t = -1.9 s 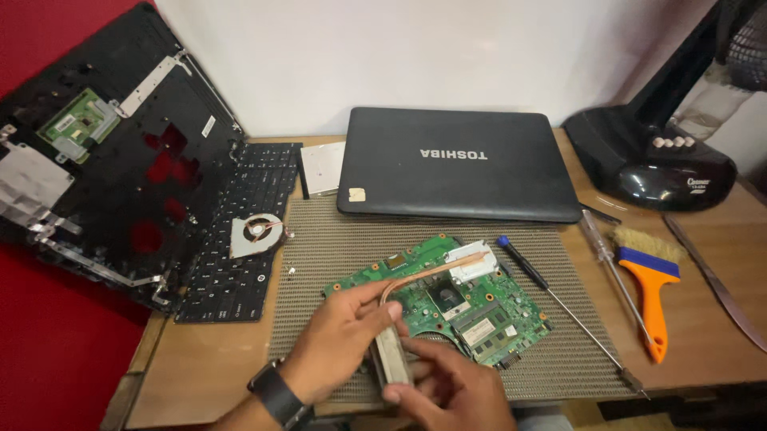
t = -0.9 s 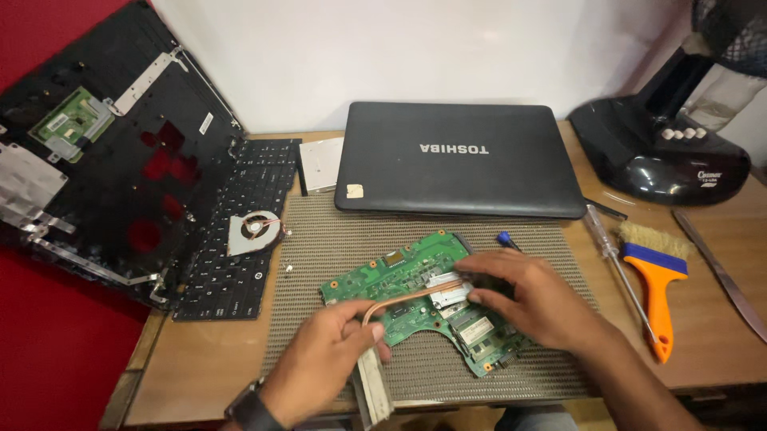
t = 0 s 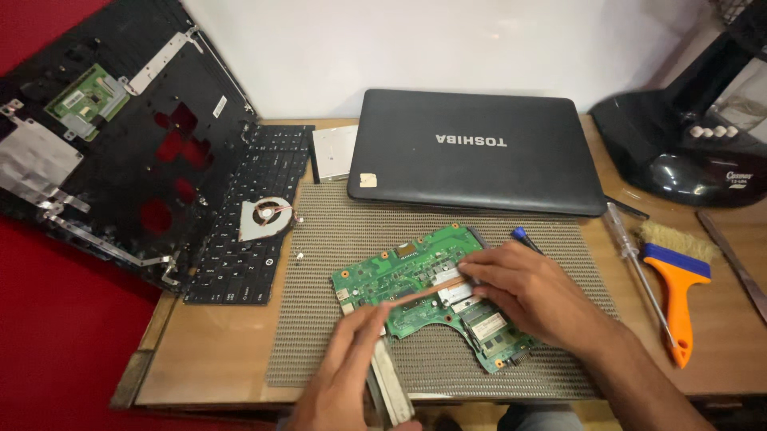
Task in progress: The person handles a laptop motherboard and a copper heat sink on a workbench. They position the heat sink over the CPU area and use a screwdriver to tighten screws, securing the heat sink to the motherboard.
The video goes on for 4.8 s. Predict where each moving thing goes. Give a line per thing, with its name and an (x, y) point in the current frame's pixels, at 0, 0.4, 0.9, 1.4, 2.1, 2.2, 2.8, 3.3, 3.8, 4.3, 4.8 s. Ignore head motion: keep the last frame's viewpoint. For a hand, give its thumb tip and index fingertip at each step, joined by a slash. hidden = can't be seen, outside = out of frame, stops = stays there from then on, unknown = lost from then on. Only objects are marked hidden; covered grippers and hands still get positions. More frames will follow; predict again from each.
heat sink with copper pipe: (404, 299) (431, 224) (520, 295) (514, 243) (495, 272) (497, 275) (500, 274) (509, 268) (476, 293) (476, 298) (470, 302)
green laptop motherboard: (437, 293) (437, 293) (437, 293) (437, 293) (437, 293) (437, 293) (451, 297) (441, 303) (414, 323) stops
left hand: (424, 425)/(386, 299) (383, 241)/(393, 215) (507, 225)/(527, 208) (453, 226)/(451, 230) (451, 322)/(441, 284) (451, 328)/(440, 289) (419, 346)/(401, 239) (401, 348)/(396, 248) (391, 372)/(381, 267) (421, 347)/(409, 313) (411, 347)/(402, 313)
right hand: (474, 290)/(457, 268) (512, 288)/(511, 276) (523, 234)/(508, 236) (552, 209)/(548, 212) (515, 235)/(516, 245) (514, 237)/(516, 248) (520, 234)/(517, 248) (536, 236)/(530, 246) (501, 262)/(496, 269) (496, 263)/(495, 272) (490, 267)/(492, 280)

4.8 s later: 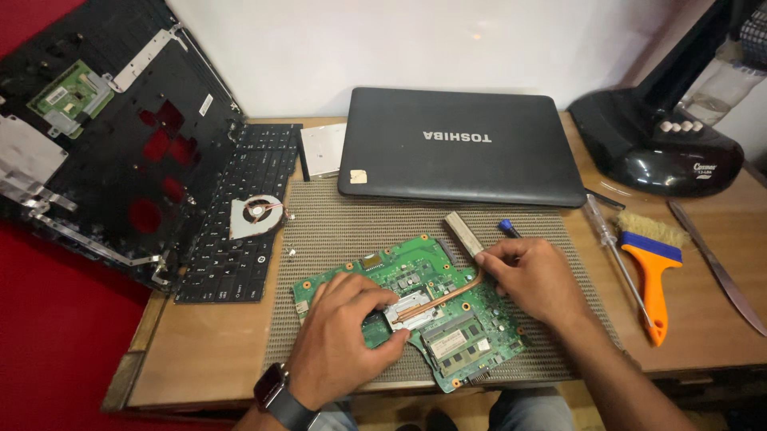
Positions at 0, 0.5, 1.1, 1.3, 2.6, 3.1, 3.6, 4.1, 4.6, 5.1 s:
heat sink with copper pipe: (460, 291) (453, 288) (456, 270) (458, 259) (491, 246) (491, 252) (477, 268) (478, 271) (490, 226) (485, 226)
left hand: (405, 335)/(394, 303) (399, 330)/(388, 303) (383, 302)/(380, 260) (374, 279)/(377, 237) (319, 303)/(315, 255) (370, 362)/(345, 262) (368, 313)/(361, 248) (403, 308)/(412, 277) (399, 239)/(415, 220) (389, 244)/(406, 233)
right hand: (478, 257)/(480, 269) (469, 256)/(476, 266) (484, 243)/(500, 262) (493, 233)/(498, 253) (530, 236)/(527, 238) (531, 240)/(528, 241) (516, 246)/(511, 250) (508, 246)/(510, 247) (540, 220)/(525, 213) (534, 214)/(526, 223)

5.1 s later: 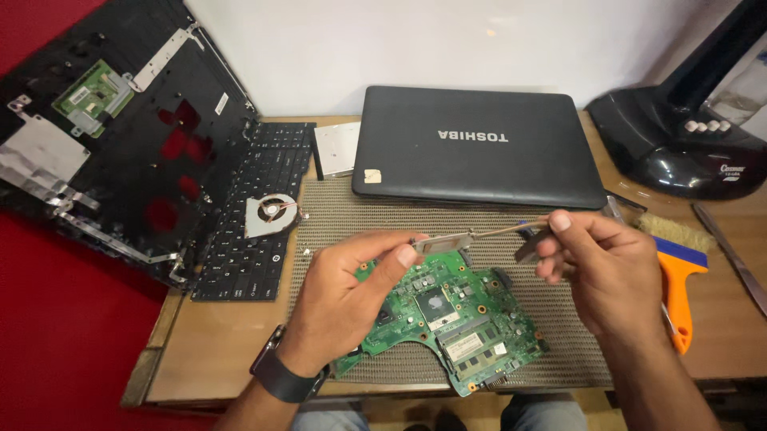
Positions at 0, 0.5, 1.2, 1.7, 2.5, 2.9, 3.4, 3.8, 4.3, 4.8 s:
heat sink with copper pipe: (506, 230) (488, 259) (474, 277) (472, 280) (477, 285) (476, 286) (464, 288) (461, 293) stops
green laptop motherboard: (423, 310) (423, 310) (423, 310) (423, 310) (424, 312) (407, 322) stops
left hand: (409, 248)/(425, 236) (419, 303)/(427, 277) (423, 330)/(423, 305) (424, 327)/(421, 305) (398, 349)/(387, 258) (377, 361)/(368, 269) (392, 363)/(397, 311) (393, 357)/(397, 325) stops
right hand: (555, 217)/(546, 226) (525, 242)/(514, 233) (494, 259)/(483, 250) (496, 261)/(487, 255) (498, 261)/(490, 256) (503, 263)/(494, 253) (489, 267)/(482, 259) (484, 272)/(474, 265) (482, 278)/(475, 275) (486, 283)/(490, 257)

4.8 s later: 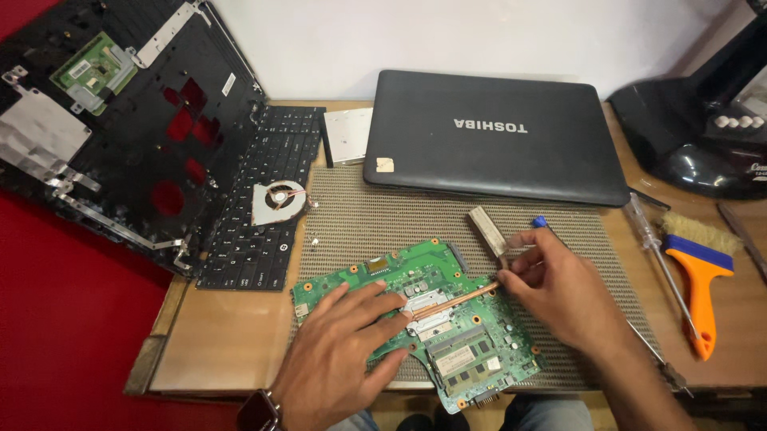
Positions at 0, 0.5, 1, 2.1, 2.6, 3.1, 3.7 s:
heat sink with copper pipe: (475, 293) (478, 292) (472, 294) (487, 284) (488, 290) (486, 288) (510, 288)
left hand: (406, 351)/(409, 323) (406, 352)/(409, 323) (405, 350)/(410, 320) (360, 351)/(363, 252) (370, 341)/(355, 244) (384, 357)/(399, 300) (371, 308)/(343, 216)
right hand: (502, 279)/(507, 253) (509, 276)/(508, 240) (491, 259)/(506, 240) (513, 252)/(511, 234) (514, 260)/(511, 244) (512, 255)/(509, 237) (516, 231)/(489, 201)

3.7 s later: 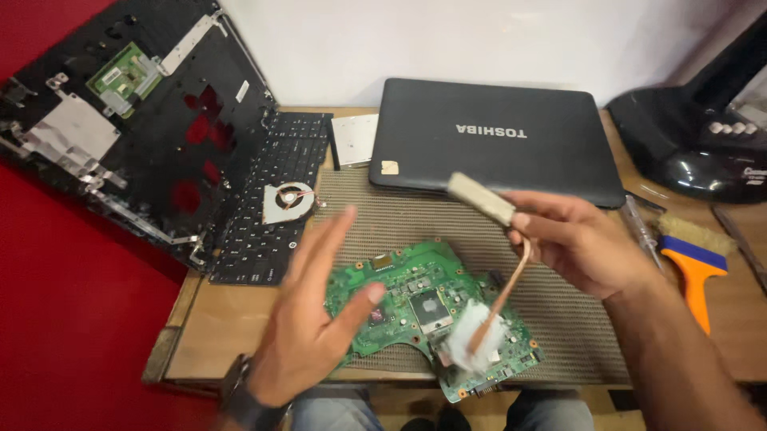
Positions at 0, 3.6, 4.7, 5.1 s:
heat sink with copper pipe: (511, 283) (376, 318) (465, 340) (500, 349)
left hand: (379, 291)/(354, 209) (339, 406)/(357, 397) unknown
right hand: (516, 227)/(490, 200) (466, 287)/(453, 250) (469, 427)/(456, 409) unknown

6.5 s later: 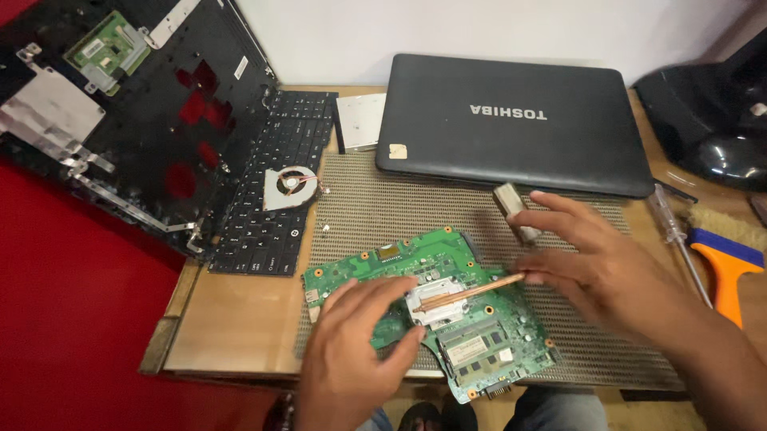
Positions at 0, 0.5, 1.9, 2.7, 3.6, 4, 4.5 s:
left hand: (418, 327)/(413, 279) (410, 328)/(421, 297) (426, 320)/(427, 305) (429, 322)/(439, 296) (437, 350)/(440, 313) (432, 350)/(439, 318) (435, 342)/(439, 317)
right hand: (533, 279)/(517, 268) (525, 276)/(511, 266) (526, 281)/(506, 259) (505, 281)/(506, 261) (508, 277)/(508, 263) (509, 277)/(509, 261) (509, 273)/(517, 232)

